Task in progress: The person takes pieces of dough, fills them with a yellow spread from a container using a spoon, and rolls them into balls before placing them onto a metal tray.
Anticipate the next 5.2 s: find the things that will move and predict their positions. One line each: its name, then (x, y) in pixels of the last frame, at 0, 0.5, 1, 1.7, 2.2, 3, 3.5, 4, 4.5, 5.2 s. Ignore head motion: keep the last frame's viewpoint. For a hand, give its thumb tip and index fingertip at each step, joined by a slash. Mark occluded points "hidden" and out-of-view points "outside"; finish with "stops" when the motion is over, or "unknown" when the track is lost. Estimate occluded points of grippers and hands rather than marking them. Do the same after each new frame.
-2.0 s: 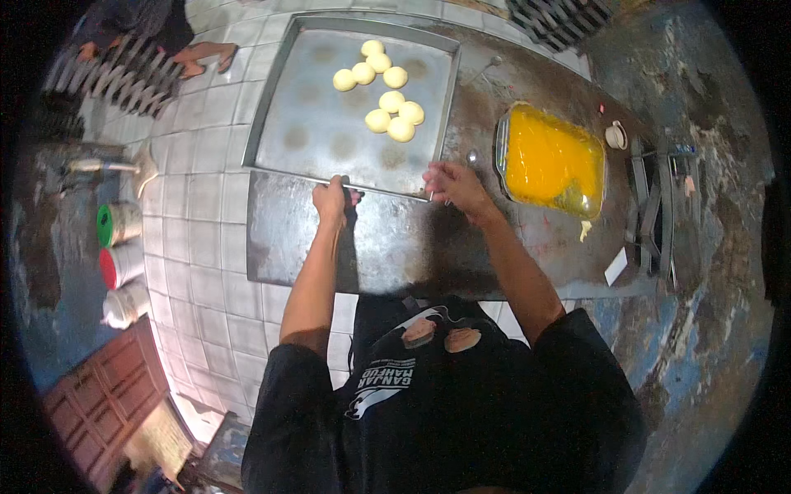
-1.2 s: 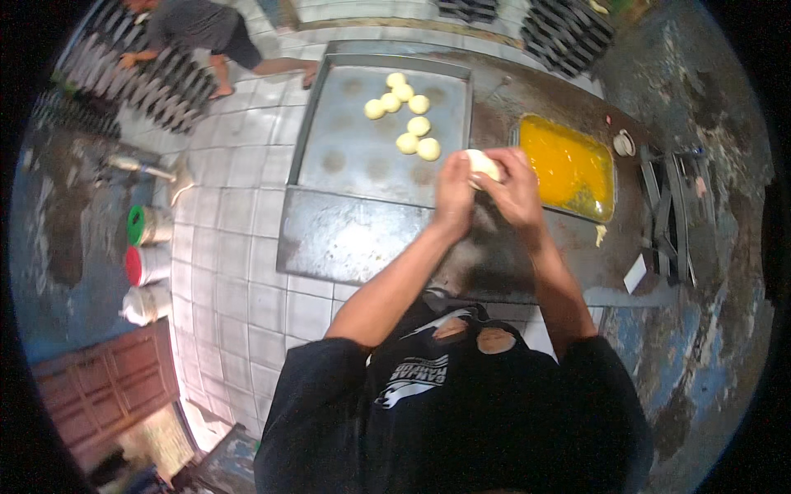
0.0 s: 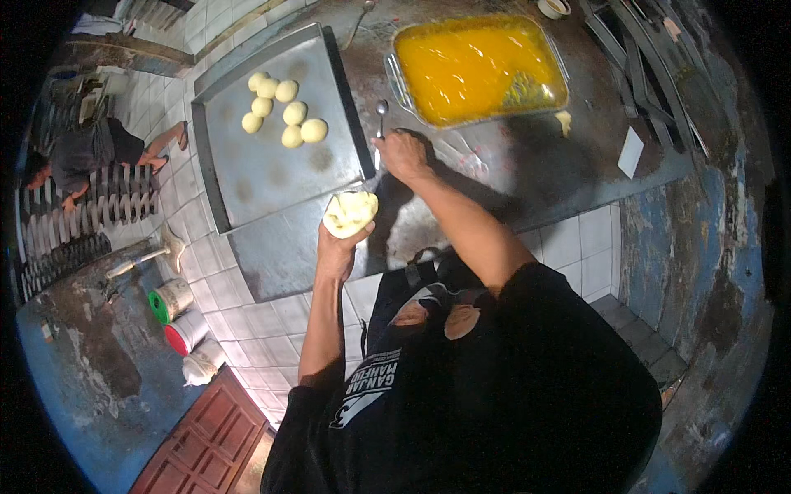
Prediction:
metal spoon: (381, 126) (440, 102) (430, 102) (449, 147) (460, 178) stops
pale yellow dough ball: (350, 212) (354, 134) (388, 108) (458, 210) (510, 249) (492, 191) (496, 238) (365, 260) (274, 177) (275, 176)
left hand: (374, 226)/(358, 198) (375, 147)/(356, 115) (405, 115)/(388, 95) (476, 216)/(457, 182) (522, 253)/(514, 213) (491, 173)/(493, 165) (508, 220)/(499, 201) (338, 248)/(357, 211) (260, 245)/(249, 237) (280, 237)/(280, 226)
right hand: (380, 144)/(388, 146) (451, 121)/(451, 116) (449, 124)/(446, 128) (471, 222)/(464, 194) (520, 239)/(519, 220) (568, 126)/(571, 116) (532, 207)/(529, 171) (361, 272)/(361, 237) (279, 179)/(271, 159) (319, 140)/(324, 133)

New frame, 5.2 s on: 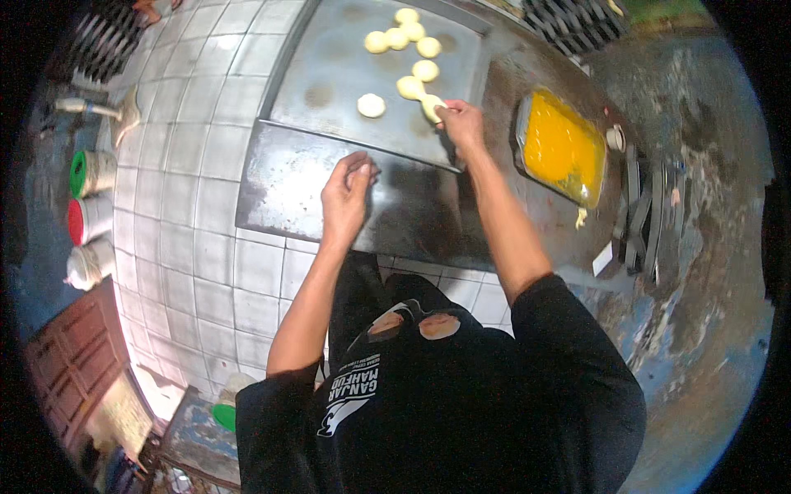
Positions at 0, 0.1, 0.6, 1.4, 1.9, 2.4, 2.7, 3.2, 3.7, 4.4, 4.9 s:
metal spoon: (513, 216) (513, 216) (513, 216) (527, 191) (531, 168) (529, 208) (525, 212) (519, 219) stops
pale yellow dough ball: (434, 107) (431, 145) (516, 285) (503, 166) (495, 148) (499, 172) (530, 244) (548, 285) (508, 294) (348, 154) (333, 119)
left hand: (366, 166)/(363, 154) (399, 167)/(392, 157) (531, 260)/(521, 269) (513, 184)/(508, 156) (506, 163)/(502, 139) (506, 186)/(507, 165) (535, 264)/(538, 236) (572, 297)/(567, 276) (532, 306)/(525, 266) (321, 142)/(336, 129) (257, 172)/(249, 159)
right hand: (436, 109)/(440, 106) (432, 151)/(434, 145) (525, 287)/(527, 271) (532, 211)/(532, 206) (544, 181)/(538, 182) (535, 231)/(544, 220) (542, 256)/(553, 232) (560, 295)/(573, 279) (536, 312)/(544, 276) (339, 128)/(338, 142) (307, 98)/(310, 73)

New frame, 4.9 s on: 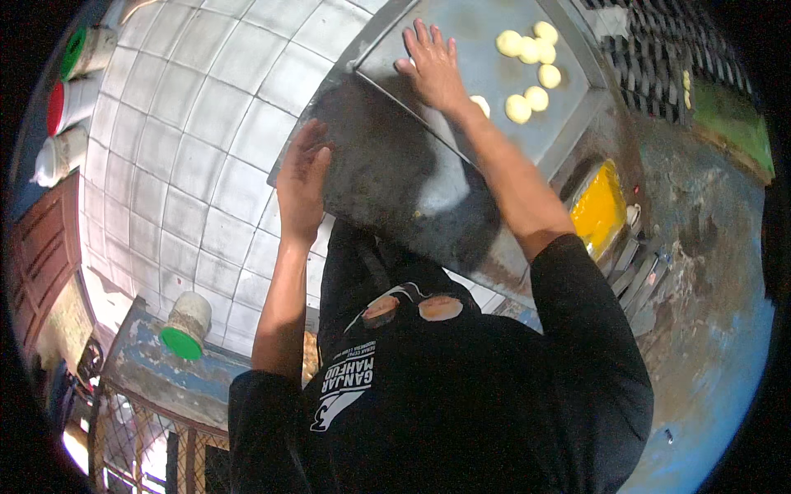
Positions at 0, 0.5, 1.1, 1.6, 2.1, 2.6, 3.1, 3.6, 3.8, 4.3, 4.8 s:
metal spoon: (534, 254) (534, 254) (534, 254) (535, 263) (587, 242) (577, 223) (601, 262) (553, 318) stops
pale yellow dough ball: (436, 114) (430, 68) stops
pale yellow dough ball: (518, 109) (508, 118) (522, 317) (506, 271) (547, 215) (537, 195) (561, 210) (535, 264) (534, 284) (522, 313) (488, 280)
left hand: (327, 149)/(314, 122) (437, 184)/(435, 165) (544, 311)/(533, 306) (511, 288)/(519, 271) (555, 238)/(566, 206) (547, 213)/(555, 194) (571, 231)/(575, 212) (535, 295)/(551, 273) (538, 303)/(545, 284) (532, 345)/(541, 327) (525, 320)/(525, 290)
right hand: (399, 62)/(413, 34) (515, 117)/(518, 118) (531, 331)/(534, 318) (522, 274)/(531, 269) (571, 256)/(571, 249) (566, 229)/(558, 231) (578, 258)/(579, 252) (556, 284)/(559, 272) (543, 324)/(555, 316) (532, 340)/(533, 333) (535, 342)/(551, 318)

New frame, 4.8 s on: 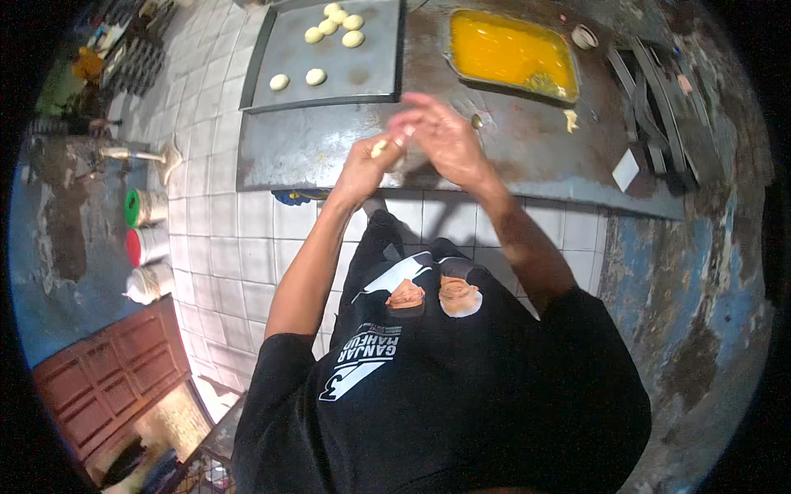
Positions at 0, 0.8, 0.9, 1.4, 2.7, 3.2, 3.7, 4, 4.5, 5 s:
metal spoon: (480, 128) hidden hidden hidden (484, 119) (490, 83) (482, 93) (493, 144) stops
pale yellow dough ball: (381, 149) (364, 96) (363, 94) (355, 70) stops
pale yellow dough ball: (352, 38) (352, 38) (352, 38) (358, 46) (434, 109) (428, 66) (461, 90) (482, 135) (490, 169) (425, 153)
left hand: (405, 139)/(406, 125) (283, 101)/(284, 96) (281, 103)/(282, 97) (294, 102)/(297, 97) (447, 127)/(444, 103) (442, 73)/(435, 57) (460, 92)/(457, 75) (492, 155)/(490, 119) (525, 176)/(521, 166) (438, 136)/(451, 133)
right hand: (405, 136)/(404, 106) (356, 86)/(352, 68) (356, 86)/(352, 69) (358, 44)/(372, 41) (487, 143)/(490, 145) (499, 98)/(498, 99) (489, 129)/(487, 117) (504, 130)/(511, 120) (519, 186)/(528, 173) (453, 161)/(474, 127)

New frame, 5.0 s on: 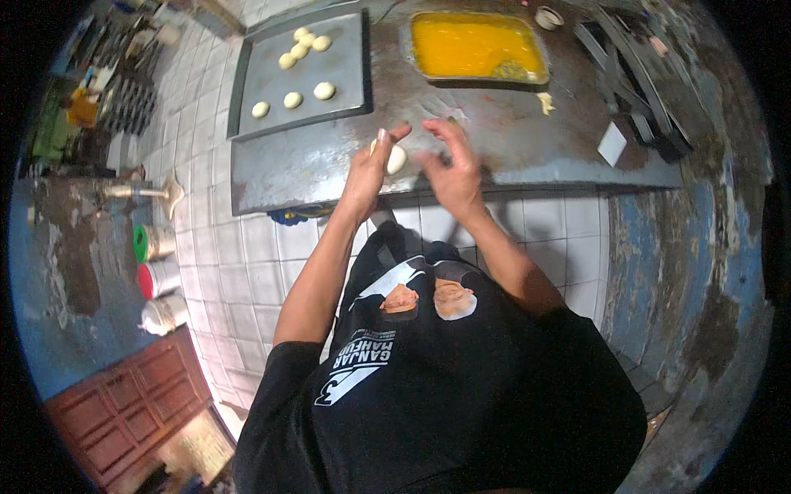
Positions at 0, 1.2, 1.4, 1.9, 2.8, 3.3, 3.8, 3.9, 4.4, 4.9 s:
metal spoon: (456, 137) (456, 137) (456, 137) (456, 137) (459, 99) (450, 69) (465, 120) (464, 123) (458, 138) (458, 138)
pale yellow dough ball: (392, 158) (331, 60) stops
pale yellow dough ball: (321, 43) (321, 43) (318, 52) (375, 112) (401, 94) (408, 67) (428, 93) (449, 109) (484, 160) (428, 178)
left hand: (393, 138)/(409, 134) (277, 108)/(281, 105) (280, 99)/(283, 96) (363, 92)/(379, 104) (416, 108)/(413, 94) (424, 75)/(415, 63) (438, 109)/(435, 88) (458, 131)/(454, 103) (506, 161)/(502, 160) (449, 181)/(446, 172)
right hand: (409, 160)/(423, 123) (333, 42)/(350, 36) (316, 51)/(327, 48) (374, 119)/(376, 116) (466, 110)/(468, 111) (463, 76)/(460, 84) (473, 131)/(475, 114) (476, 122)/(480, 110) (507, 168)/(516, 143) (458, 171)/(457, 142)

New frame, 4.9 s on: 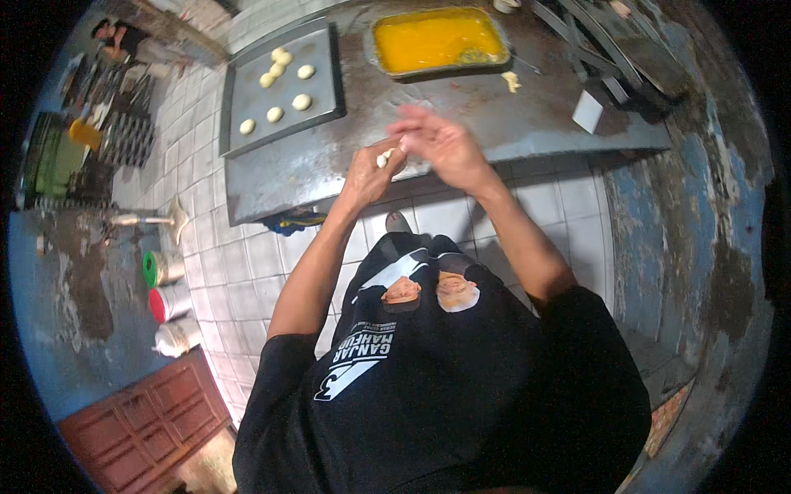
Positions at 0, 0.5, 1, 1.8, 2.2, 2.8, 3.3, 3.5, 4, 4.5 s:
metal spoon: (424, 125) (424, 125) (424, 125) (424, 125) (424, 125) (424, 125) (426, 76) (430, 53) (394, 38) (430, 116)
pale yellow dough ball: (386, 158) (278, 142) (245, 96) stops
pale yellow dough ball: (267, 79) (267, 79) (267, 79) (254, 86) (293, 120) (376, 180) (365, 77) (367, 59) (389, 58) (420, 106)
left hand: (406, 159)/(406, 152) (274, 126)/(294, 117) (228, 127)/(231, 128) (232, 142)/(234, 139) (287, 114)/(303, 117) (395, 184)/(400, 172) (381, 92)/(380, 79) (383, 71)/(378, 60) (405, 68)/(393, 58) (435, 127)/(428, 100)
right hand: (407, 144)/(404, 119) (284, 144)/(283, 115) (239, 103)/(249, 96) (262, 87)/(263, 83) (300, 132)/(305, 121) (380, 174)/(379, 166) (435, 97)/(437, 100) (443, 73)/(446, 77) (416, 69)/(417, 67) (446, 104)/(453, 92)

